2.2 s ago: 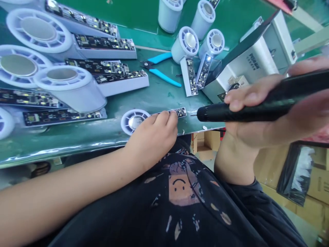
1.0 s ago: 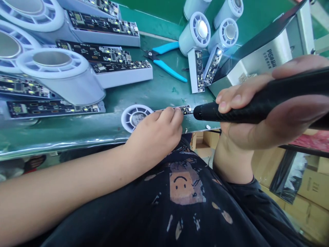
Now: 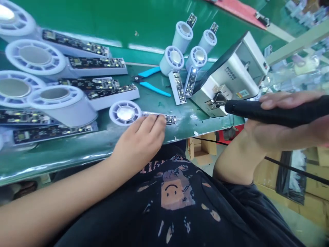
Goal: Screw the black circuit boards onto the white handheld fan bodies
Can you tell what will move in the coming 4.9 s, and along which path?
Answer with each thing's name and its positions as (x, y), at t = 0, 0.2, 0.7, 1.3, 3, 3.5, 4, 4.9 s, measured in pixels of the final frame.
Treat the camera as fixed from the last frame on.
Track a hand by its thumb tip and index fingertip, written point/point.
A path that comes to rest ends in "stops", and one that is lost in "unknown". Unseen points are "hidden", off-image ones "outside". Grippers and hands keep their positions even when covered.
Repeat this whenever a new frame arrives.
black electric screwdriver: (276, 102) (287, 101) (281, 85) (201, 77) hidden hidden hidden (288, 77)

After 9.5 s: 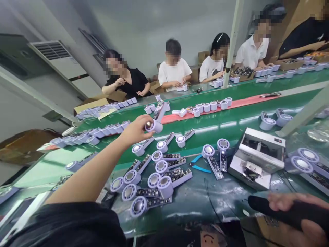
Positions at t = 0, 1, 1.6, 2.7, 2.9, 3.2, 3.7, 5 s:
black electric screwdriver: (293, 213) (280, 202) (267, 194) stops
white handheld fan with black circuit board: (157, 119) (202, 196) (197, 202) (196, 200) (197, 200) (196, 200) (198, 200) (195, 202)
left hand: (153, 132)/(153, 125) (199, 215)/(199, 185) (196, 206)/(197, 196) (192, 205)/(196, 192) (194, 206)/(197, 196) (194, 205)/(196, 197) (195, 201)/(194, 198) (190, 197)/(193, 196)
right hand: (306, 216)/(301, 202) (256, 201)/(271, 185) unknown

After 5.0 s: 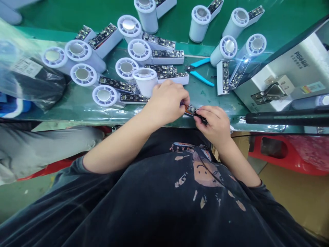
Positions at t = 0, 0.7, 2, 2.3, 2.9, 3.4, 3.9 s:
black electric screwdriver: (290, 119) (290, 119) (290, 119) (290, 119) (290, 119) (290, 119) outside
white handheld fan with black circuit board: (187, 110) (183, 107) (179, 109) (179, 110) (178, 109) (178, 108) (180, 105)
left hand: (181, 105)/(185, 105) (180, 115)/(184, 119) (179, 111)/(183, 106) (179, 112)/(181, 107) (186, 120)/(186, 117) (187, 125)/(194, 115) (193, 118)/(196, 112)
right hand: (195, 116)/(196, 113) (194, 115)/(193, 112) (185, 115)/(184, 113) (185, 116)/(183, 112) (187, 115)/(189, 110) (304, 154)/outside (289, 122)/(326, 102)

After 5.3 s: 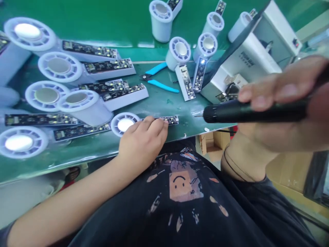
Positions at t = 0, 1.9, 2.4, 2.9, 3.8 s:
black electric screwdriver: (267, 110) (207, 98) (209, 102) (208, 110) hidden
right hand: (326, 54)/outside (221, 33)/(233, 20) (201, 95)/(212, 74) (180, 124)/(206, 84) unknown

